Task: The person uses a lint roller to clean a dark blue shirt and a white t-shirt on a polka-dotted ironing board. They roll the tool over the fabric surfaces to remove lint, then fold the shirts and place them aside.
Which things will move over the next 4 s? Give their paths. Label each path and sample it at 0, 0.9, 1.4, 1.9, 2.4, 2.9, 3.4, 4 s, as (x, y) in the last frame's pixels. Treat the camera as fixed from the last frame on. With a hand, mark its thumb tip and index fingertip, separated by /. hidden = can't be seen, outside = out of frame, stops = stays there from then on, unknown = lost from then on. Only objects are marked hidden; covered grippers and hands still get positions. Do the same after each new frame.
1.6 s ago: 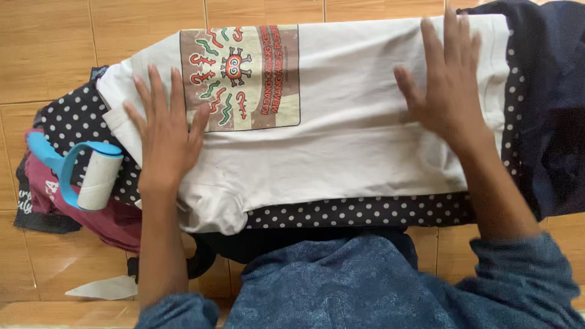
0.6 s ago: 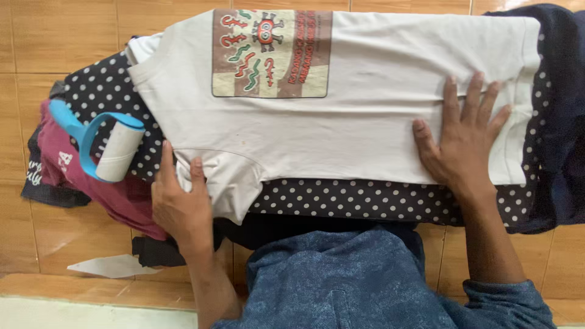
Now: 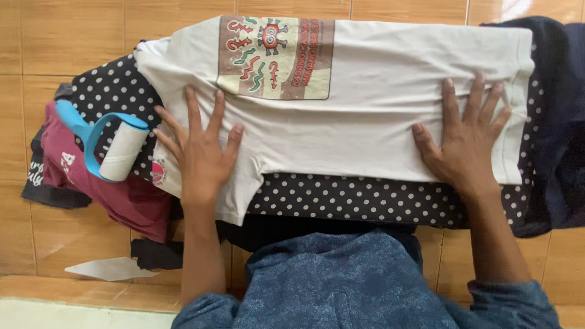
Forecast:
white printed t-shirt: (331, 108) (334, 102) (336, 103) (338, 104) (335, 100) (341, 103) (343, 102) (339, 99)
left hand: (241, 125)/(222, 92) (223, 100)/(202, 67) (150, 91)/(124, 75) (137, 78)/(139, 77) (139, 86)/(127, 72) (153, 86)/(140, 63) (217, 148)/(163, 126) (219, 92)/(188, 66)
right hand: (417, 126)/(451, 80) (409, 109)/(439, 62) (418, 110)/(447, 66) (418, 111)/(448, 67) (419, 110)/(447, 67) (421, 117)/(454, 70) (404, 133)/(434, 84) (390, 103)/(421, 50)

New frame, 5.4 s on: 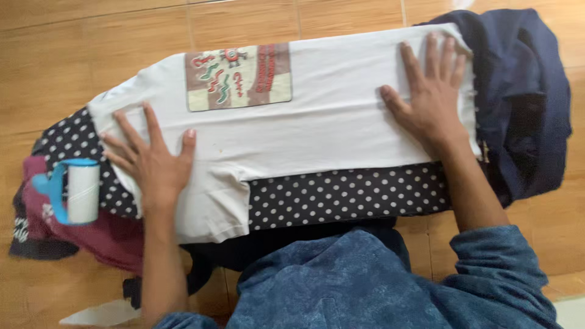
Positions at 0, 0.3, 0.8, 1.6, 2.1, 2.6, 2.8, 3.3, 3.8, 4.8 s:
white printed t-shirt: (289, 121) (292, 116) (294, 108) (294, 111) (287, 118) stops
blue lint roller: (70, 190) (70, 190) (70, 190) (70, 190) (101, 191) (217, 196) (177, 204) (181, 201) (198, 187) (140, 166)
left hand: (192, 135)/(147, 108) (187, 128)/(144, 105) (190, 134)/(152, 107) (133, 173)/(99, 150) (122, 221)/(91, 215) (161, 216)/(123, 182) (138, 200)/(122, 172) (129, 201)/(112, 176) (190, 195)/(133, 175) (210, 211)/(189, 179)
right hand: (383, 90)/(406, 44) (386, 85)/(411, 41) (366, 111)/(391, 63) (355, 117)/(370, 76) (243, 204)/(219, 167) (232, 204)/(227, 179) (185, 224)/(196, 194) (175, 204)/(210, 199) (199, 189)/(229, 185) (127, 162)/(161, 156)

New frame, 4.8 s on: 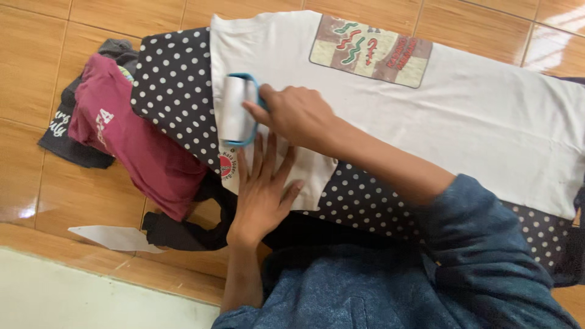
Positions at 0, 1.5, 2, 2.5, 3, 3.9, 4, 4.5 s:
blue lint roller: (242, 110) (311, 101) (459, 132) (365, 136) (502, 165) (524, 168) (550, 177) (482, 186)
left hand: (303, 180)/(294, 141) (327, 172)/(287, 124) (330, 180)/(288, 119) (352, 153)/(348, 109) (354, 154)/(347, 109) (377, 156)/(373, 114) stops
right hand: (246, 101)/(269, 108) (332, 95)/(349, 103) (487, 129)/(489, 143) (393, 129)/(403, 137) (535, 165)/(534, 175) (556, 165)/(560, 172) (580, 178)/outside (514, 186)/(521, 195)

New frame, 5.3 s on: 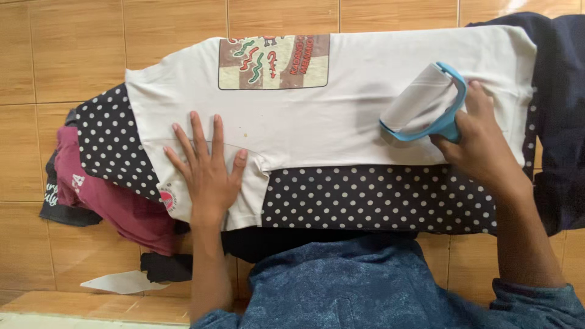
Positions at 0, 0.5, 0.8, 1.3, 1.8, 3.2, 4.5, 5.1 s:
white printed t-shirt: (322, 108) (323, 116) (316, 121) (321, 130) (316, 139) (305, 139) stops
blue lint roller: (428, 105) (438, 139) (439, 145) (446, 188) (435, 177) (162, 162) (363, 124) (492, 94)
left hand: (244, 150)/(216, 116) (249, 170)/(221, 135) (249, 164)/(220, 130) (255, 188)/(226, 153) (263, 190)/(226, 152) (174, 198)/(120, 187) (227, 157)/(191, 131) (220, 158)/(186, 133)
right hand: (430, 138)/(431, 109) (441, 174)/(448, 167) (441, 179)/(445, 161) (459, 216)/(459, 207) (441, 206)/(449, 191) (163, 156)/(184, 141) (378, 116)/(387, 114) (514, 97)/(483, 130)

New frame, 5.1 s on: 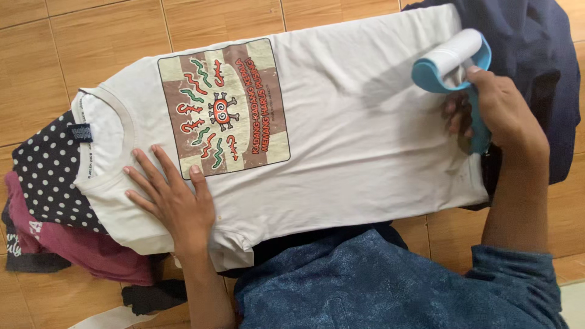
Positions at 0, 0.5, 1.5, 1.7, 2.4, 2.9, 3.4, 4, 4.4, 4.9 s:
blue lint roller: (455, 68) (485, 90) (302, 155) (323, 145) (406, 131) (406, 111) (383, 111) (403, 95) (399, 83) (369, 80)
left hand: (195, 168)/(154, 146) (193, 168)/(153, 146) (255, 169)/(209, 137) (272, 180)/(207, 138) (269, 170)/(216, 134) (268, 169)/(217, 133) (260, 162)/(221, 132) (252, 160)/(220, 132) stops
right hand: (476, 68)/(452, 104) (501, 93)/(473, 115) (316, 144)/(328, 146) (335, 122)/(349, 139) (439, 103)/(442, 116) (420, 76)/(422, 84) (404, 79)/(410, 98) (422, 60)/(430, 80) (432, 50)/(432, 64) (387, 45)/(388, 59)

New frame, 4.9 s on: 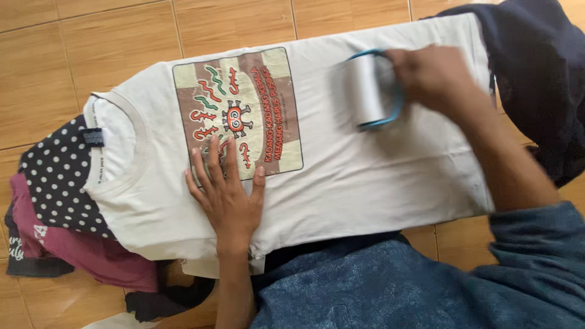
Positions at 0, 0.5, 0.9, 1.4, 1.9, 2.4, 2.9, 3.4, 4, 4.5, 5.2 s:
blue lint roller: (375, 90) (467, 85) (315, 138) (447, 108) (330, 135) (409, 98) (254, 123) (136, 130) (166, 147) (105, 165) (161, 150)
left hand: (261, 168)/(230, 140) (261, 172)/(230, 143) (260, 172)/(229, 144) (261, 171)/(230, 142) (261, 169)/(230, 140) (306, 200)/(296, 165) (308, 205)/(304, 171) (312, 203)/(308, 168) (300, 196)/(290, 166) (299, 194)/(286, 166) (300, 189)/(279, 160)
right hand: (394, 56)/(394, 69) (498, 54)/(505, 76) (324, 107)/(340, 118) (475, 75)/(480, 93) (339, 103)/(352, 120) (434, 103)/(439, 105) (263, 131)/(278, 104) (141, 137)/(169, 114) (174, 157)/(198, 127) (109, 157)/(131, 145) (169, 139)/(187, 126)

